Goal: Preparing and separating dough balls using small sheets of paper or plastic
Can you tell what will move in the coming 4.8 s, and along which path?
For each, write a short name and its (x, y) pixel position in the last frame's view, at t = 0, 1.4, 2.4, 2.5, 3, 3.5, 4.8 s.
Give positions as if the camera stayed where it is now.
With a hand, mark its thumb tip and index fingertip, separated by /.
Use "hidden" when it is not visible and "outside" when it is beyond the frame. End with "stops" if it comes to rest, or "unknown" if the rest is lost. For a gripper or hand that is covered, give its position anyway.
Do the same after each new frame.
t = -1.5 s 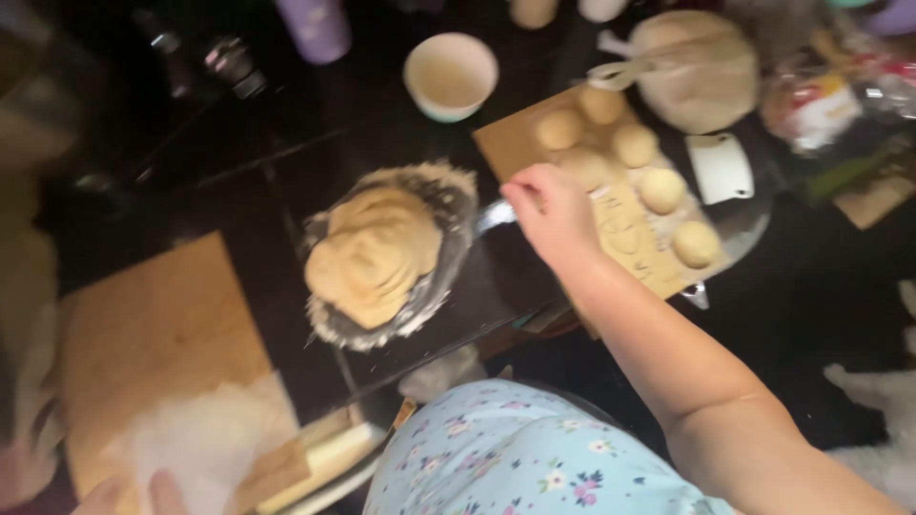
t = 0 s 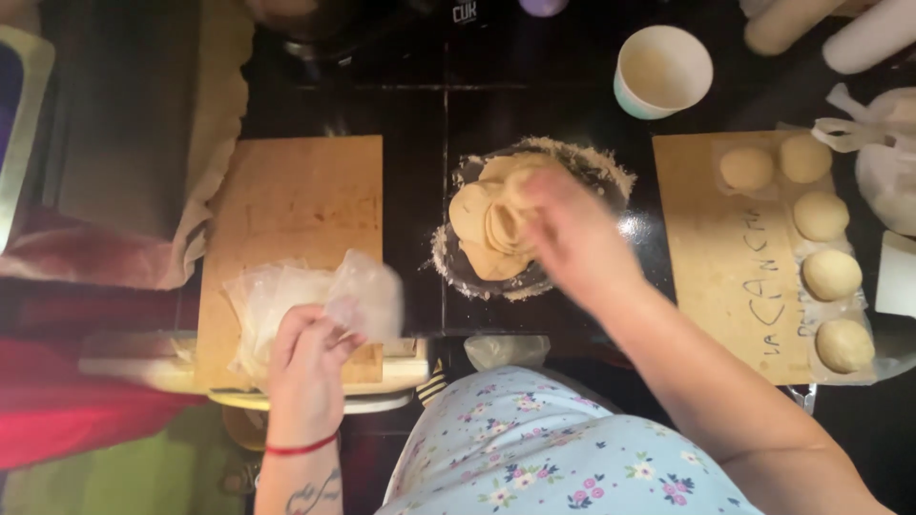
dough disc: (746, 167) (746, 167) (746, 167) (727, 167) (565, 271) (555, 237) (520, 214)
dough disc: (804, 157) (804, 157) (804, 157) (804, 157) (804, 157) (804, 157) (782, 159)
small translucent plastic sheet: (365, 296) (269, 314) (322, 322) (322, 322) (322, 322) (322, 322) hidden
small translucent plastic sheet: (744, 192) hidden hidden hidden (555, 266) (478, 294) (330, 303)
left hand: (331, 320)/(329, 319) (325, 381)/(304, 345) (383, 373)/(376, 345) (406, 378)/(401, 350) (520, 323)/(506, 294) (437, 306)/(438, 311) (380, 315)/(363, 296)
right hand: (511, 215)/(503, 193) (314, 304)/(305, 266) (711, 191)/(729, 166) (730, 169)/(748, 138) (585, 276)/(579, 257) (584, 233)/(583, 209) (794, 158)/(795, 165)

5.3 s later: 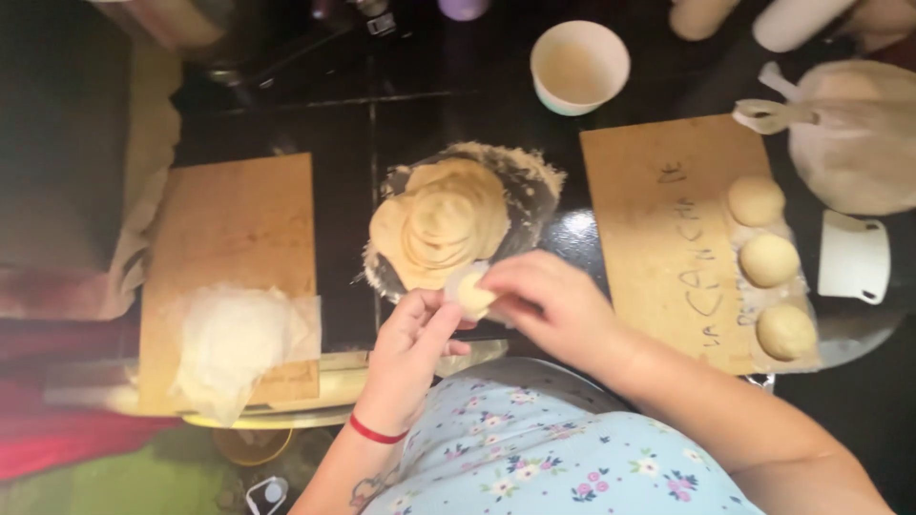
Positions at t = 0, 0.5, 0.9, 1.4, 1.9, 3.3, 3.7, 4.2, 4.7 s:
dough disc: (475, 292) (482, 227) (439, 223) (441, 211) stops
dough disc: (786, 330) (786, 330) (786, 330) (786, 330) (786, 330) (786, 330) (786, 330) (786, 330) (750, 311)
small translucent plastic sheet: (462, 285) (412, 300) (309, 317) (263, 323) (263, 317) (264, 317) (279, 317) (279, 317) hidden
small translucent plastic sheet: (787, 363) (787, 363) (787, 363) (787, 363) (787, 363) (787, 363) (787, 363) (787, 363) (755, 307)
left hand: (453, 310)/(457, 307) (356, 330)/(361, 342) (254, 347)/(258, 355) (268, 413)/(224, 369) (275, 425)/(232, 372) (279, 422)/(238, 368) (266, 423)/(241, 371) (319, 363)/(306, 322) (470, 371)/(483, 338)
right hand: (495, 300)/(486, 281) (501, 226)/(502, 208) (409, 257)/(401, 229) (259, 369)/(231, 347) (249, 337)/(228, 306) (239, 361)/(214, 329) (306, 341)/(297, 310) (634, 332)/(637, 327) (752, 328)/(764, 319)

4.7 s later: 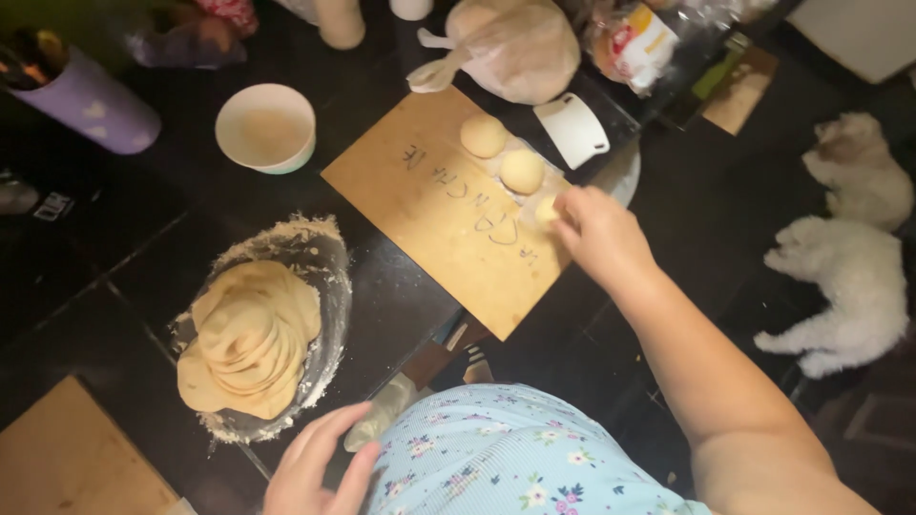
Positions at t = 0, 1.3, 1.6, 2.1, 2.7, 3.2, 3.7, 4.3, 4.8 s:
dough disc: (551, 212) (247, 338) (232, 344) stops
small translucent plastic sheet: (535, 216) outside outside outside outside outside outside outside outside
left hand: (372, 444)/(365, 406) outside outside outside outside outside outside outside outside
right hand: (555, 227)/(558, 214) (228, 399)/(190, 367) (217, 459)/(169, 433) outside outside outside outside (243, 416)/(224, 350) (313, 345)/(287, 321)

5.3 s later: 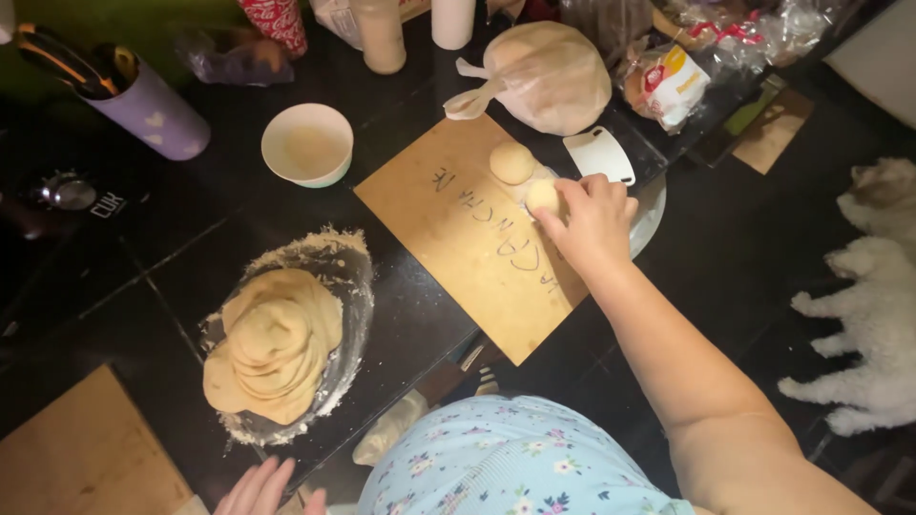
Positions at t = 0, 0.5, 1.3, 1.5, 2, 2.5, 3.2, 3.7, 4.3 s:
dough disc: (544, 199) (406, 338) (263, 329) (253, 337) (263, 328) stops
dough disc: (511, 163) (511, 163) (511, 163) (511, 163) (511, 163) (511, 163) (511, 163) (511, 163) (429, 237)
small translucent plastic sheet: (528, 202) (386, 329) outside outside outside outside outside stops
small translucent plastic sheet: (507, 183) hidden hidden hidden hidden hidden hidden hidden (408, 238)
left hand: (325, 486)/(296, 455) (387, 371)/(388, 359) outside outside outside outside outside unknown
right hand: (538, 212)/(557, 191) (424, 339)/(418, 321) (265, 346)/(244, 331) (247, 359)/(227, 331) outside outside outside (460, 235)/(459, 226) (442, 249)/(447, 228)

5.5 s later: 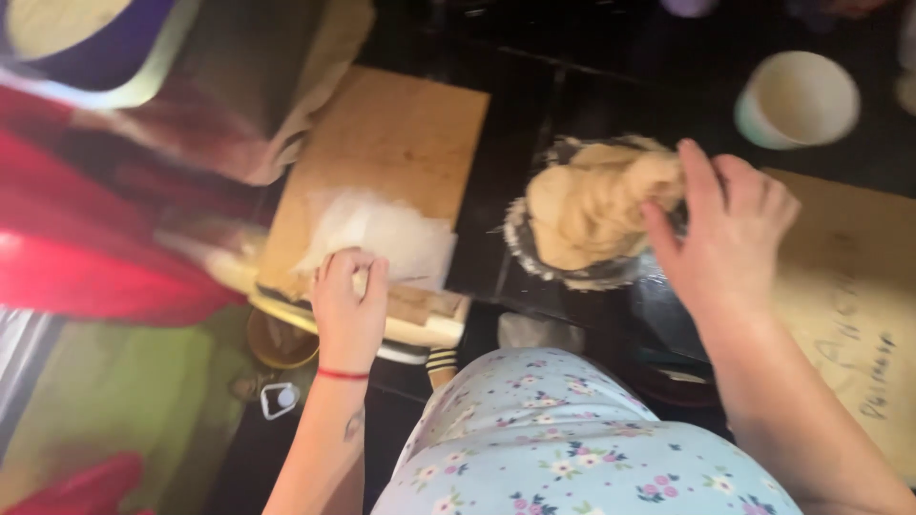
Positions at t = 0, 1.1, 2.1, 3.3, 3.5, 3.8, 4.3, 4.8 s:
dough disc: (658, 176) (622, 171) (622, 171) (655, 172) (659, 173) (661, 169) (648, 179) (647, 171)
small translucent plastic sheet: (405, 250) (335, 232) (349, 241) (366, 246) stops
left hand: (380, 265)/(376, 271) (376, 339)/(355, 277) (369, 347)/(358, 282) (359, 314)/(334, 262) (365, 311)/(335, 261) (381, 330)/(347, 287) (408, 344)/(364, 304) (424, 347)/(381, 307)
right hand: (648, 206)/(680, 155) (365, 288)/(363, 255) (393, 280)/(400, 240) (670, 202)/(668, 198) (657, 180)/(679, 205) (680, 159)/(666, 154) (649, 168)/(642, 170) (652, 190)/(632, 179)

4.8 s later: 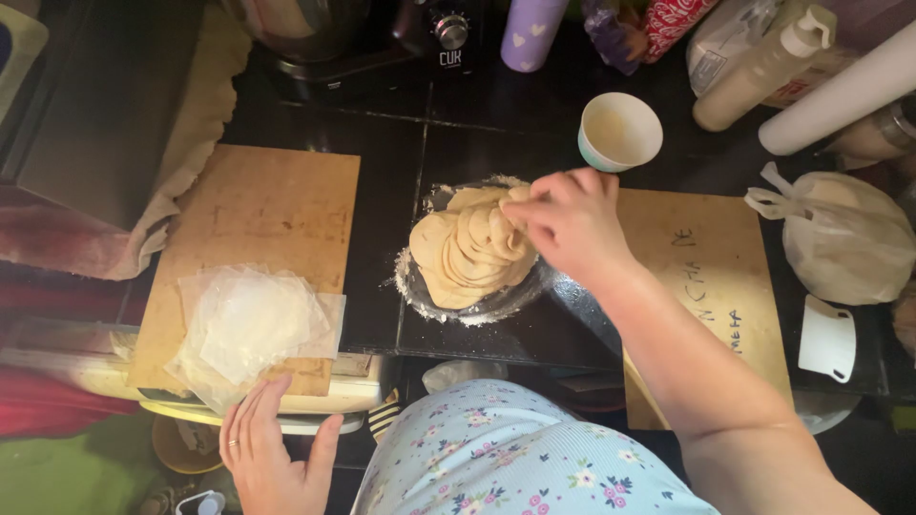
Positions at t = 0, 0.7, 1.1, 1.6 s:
dough disc: (517, 206) (542, 217) (527, 228) (519, 231)
left hand: (334, 415)/(282, 382) (334, 411)/(293, 378) (296, 401)/(259, 370) (266, 326)/(200, 306)
right hand: (526, 222)/(507, 214) (577, 239)/(549, 218) (534, 219)/(534, 219) (533, 211)/(537, 217)

